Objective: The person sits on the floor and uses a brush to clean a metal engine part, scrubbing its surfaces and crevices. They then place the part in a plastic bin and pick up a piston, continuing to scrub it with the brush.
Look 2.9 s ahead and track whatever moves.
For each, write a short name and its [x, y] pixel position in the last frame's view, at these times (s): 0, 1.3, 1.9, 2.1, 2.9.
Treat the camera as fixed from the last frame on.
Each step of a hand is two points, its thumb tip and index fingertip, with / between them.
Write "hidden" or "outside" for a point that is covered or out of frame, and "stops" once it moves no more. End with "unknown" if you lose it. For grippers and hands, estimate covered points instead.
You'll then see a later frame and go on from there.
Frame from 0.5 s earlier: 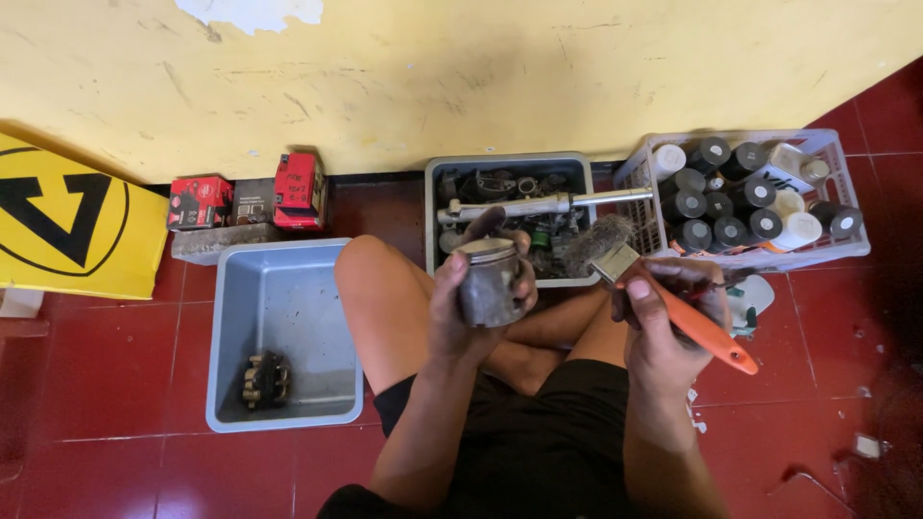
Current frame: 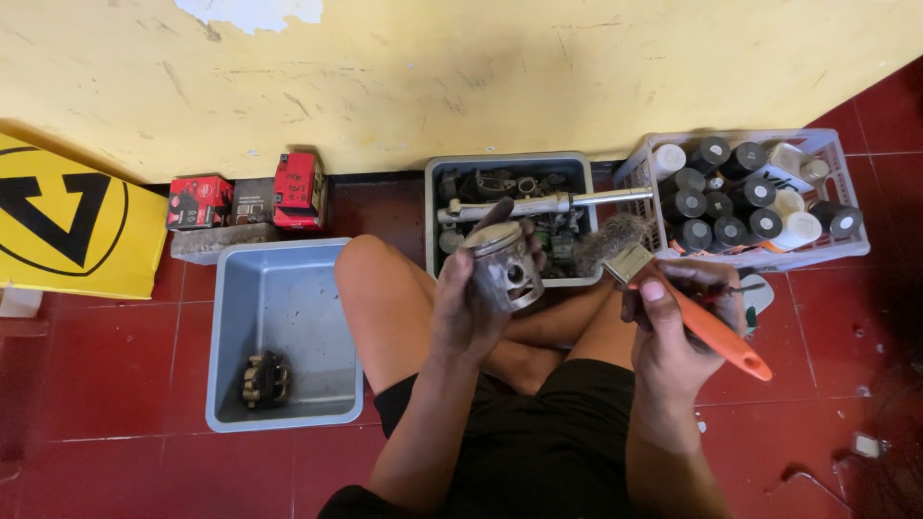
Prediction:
metal piston: [503, 267] [500, 280] [496, 264] [500, 262] [483, 272]
orange-handled brush: [672, 300] [589, 318] [556, 326] [556, 328] [521, 317]
left hand: [457, 254]/[507, 206] [445, 229]/[499, 230] [451, 235]/[509, 237] [458, 236]/[515, 237] [447, 250]/[468, 239]
right hand: [649, 279]/[670, 271] [567, 291]/[583, 294] [517, 303]/[528, 294] [523, 295]/[529, 300] [530, 329]/[534, 314]

